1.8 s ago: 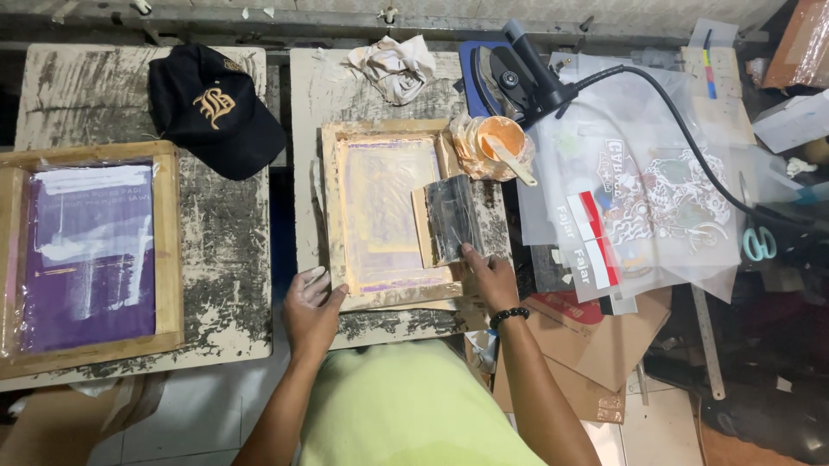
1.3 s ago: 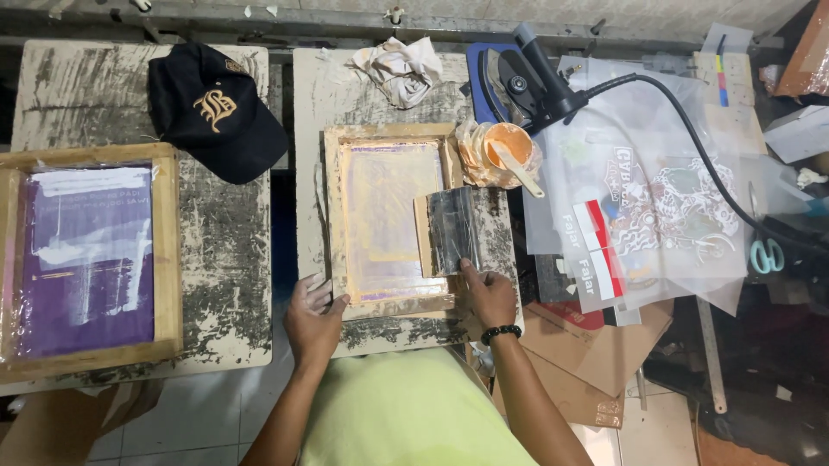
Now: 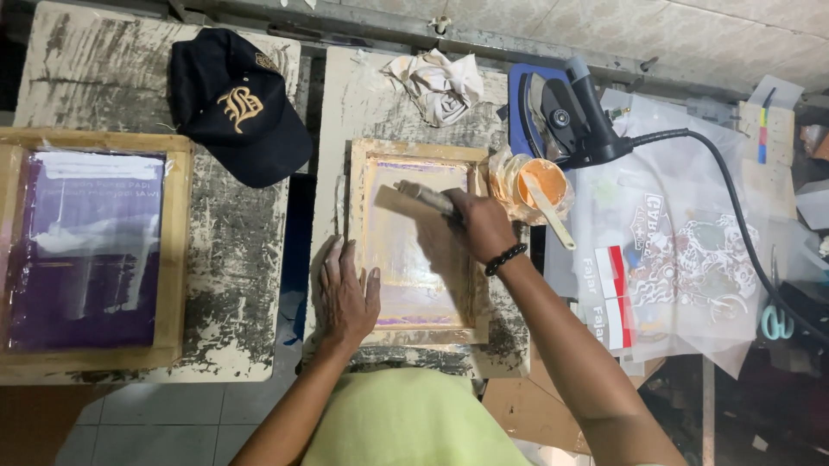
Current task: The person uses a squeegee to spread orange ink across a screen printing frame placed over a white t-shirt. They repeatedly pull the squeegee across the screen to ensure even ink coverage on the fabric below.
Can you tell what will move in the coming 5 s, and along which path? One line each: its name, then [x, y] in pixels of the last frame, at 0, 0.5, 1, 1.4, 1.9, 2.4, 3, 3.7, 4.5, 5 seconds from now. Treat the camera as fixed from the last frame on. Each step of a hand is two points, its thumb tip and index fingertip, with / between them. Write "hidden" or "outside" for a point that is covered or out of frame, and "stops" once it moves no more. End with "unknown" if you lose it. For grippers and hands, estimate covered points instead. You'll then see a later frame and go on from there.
small squeegee with taped handle: [431, 199] [421, 235] [414, 238] [418, 216] [420, 184] [417, 225] [424, 179] [418, 214] [414, 262] [416, 249]
right hand: [450, 225]/[447, 204] [436, 241]/[435, 239] [430, 245]/[428, 245] [424, 224]/[421, 214] [436, 196]/[434, 190] [433, 234]/[430, 233] [439, 190]/[438, 184] [428, 218]/[426, 219] [433, 272]/[429, 270] [426, 256]/[420, 253]

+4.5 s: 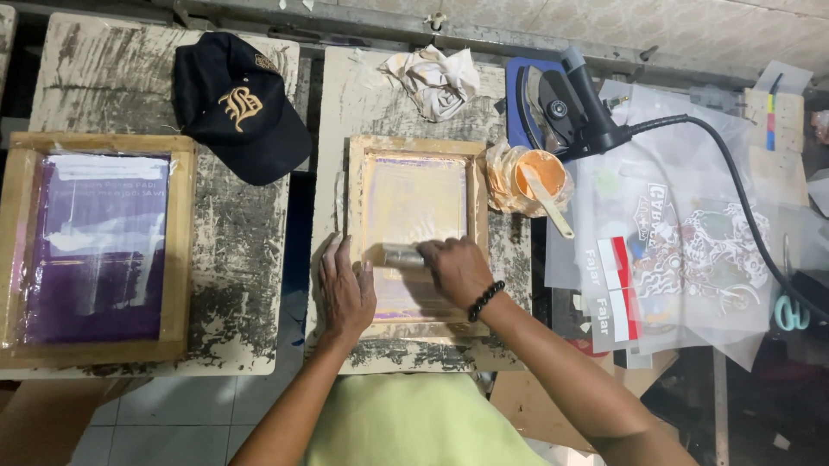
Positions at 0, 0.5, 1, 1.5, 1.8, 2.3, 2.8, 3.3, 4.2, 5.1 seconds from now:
small squeegee with taped handle: [413, 256] [415, 243] [420, 194] [417, 210] [413, 259] [415, 221] [417, 211] [423, 178] [421, 190] [412, 261]
right hand: [433, 265]/[428, 263] [424, 249]/[418, 247] [438, 205]/[436, 200] [431, 215]/[421, 207] [430, 260]/[423, 259] [433, 230]/[429, 228] [430, 214]/[421, 210] [440, 186]/[441, 186] [438, 204]/[437, 199] [426, 268]/[419, 263]

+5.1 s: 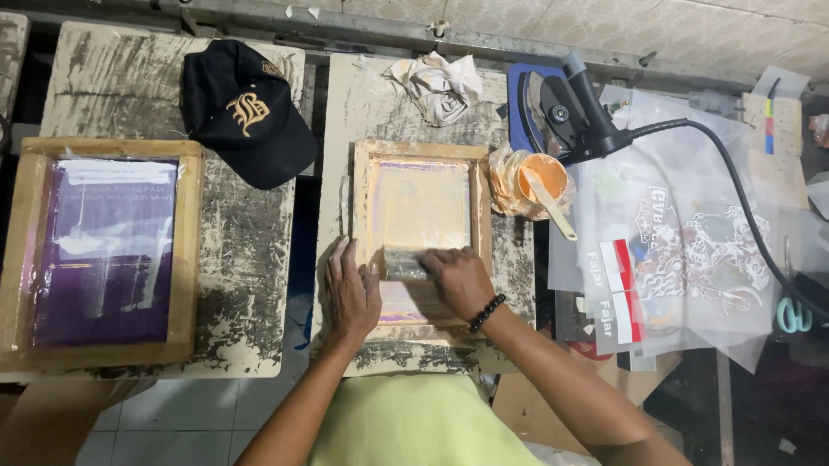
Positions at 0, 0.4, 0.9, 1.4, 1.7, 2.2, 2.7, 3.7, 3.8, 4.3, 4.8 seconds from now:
small squeegee with taped handle: [416, 264] [418, 218] [425, 184] [424, 227] [417, 260] [421, 212] [424, 204] [420, 283] [423, 260] [427, 235] [419, 251]
right hand: [430, 271]/[423, 266] [429, 224]/[425, 220] [440, 191]/[440, 185] [440, 234]/[436, 233] [429, 261]/[425, 260] [438, 223]/[433, 218] [436, 210]/[428, 203] [439, 292]/[433, 290] [443, 265]/[437, 263] [447, 239]/[441, 238] [437, 252]/[435, 256]

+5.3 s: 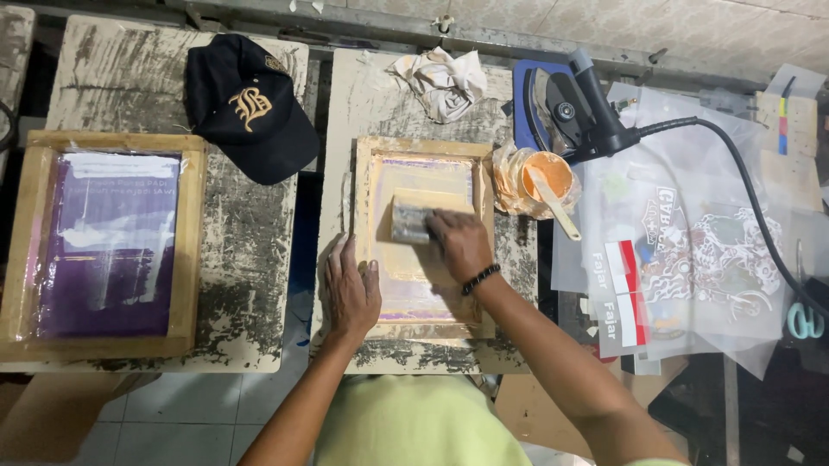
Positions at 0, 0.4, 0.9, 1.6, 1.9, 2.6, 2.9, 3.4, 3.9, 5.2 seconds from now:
small squeegee with taped handle: [424, 224] [430, 176] [421, 260] [425, 225] [425, 189] [424, 231] [431, 189] [427, 284] [424, 258] [429, 252]
right hand: [432, 237]/[429, 225] [449, 191]/[449, 184] [436, 269]/[437, 261] [444, 234]/[438, 225] [438, 202]/[440, 193] [438, 237]/[430, 228] [447, 206]/[445, 194] [443, 300]/[433, 284] [439, 259]/[431, 254] [447, 266]/[438, 250]

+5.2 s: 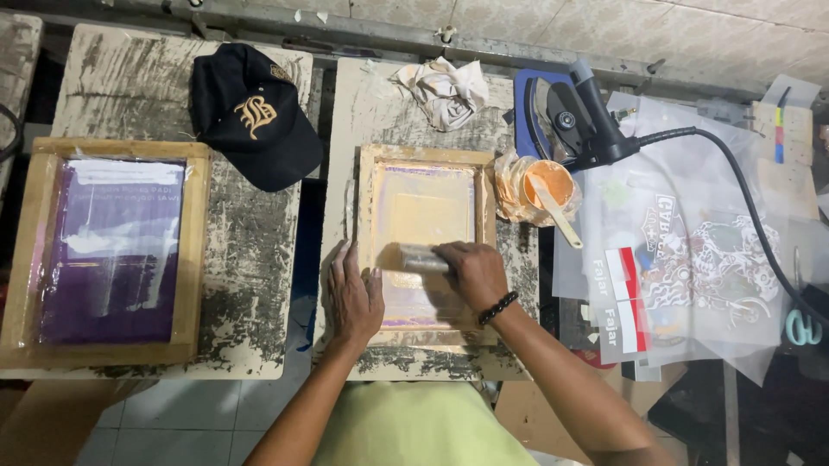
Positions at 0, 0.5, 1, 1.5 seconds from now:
small squeegee with taped handle: [430, 259] [427, 235] [431, 198] [410, 257]
right hand: [448, 273]/[439, 257] [446, 247]/[439, 234] [441, 212]/[440, 197] [427, 266]/[426, 261]

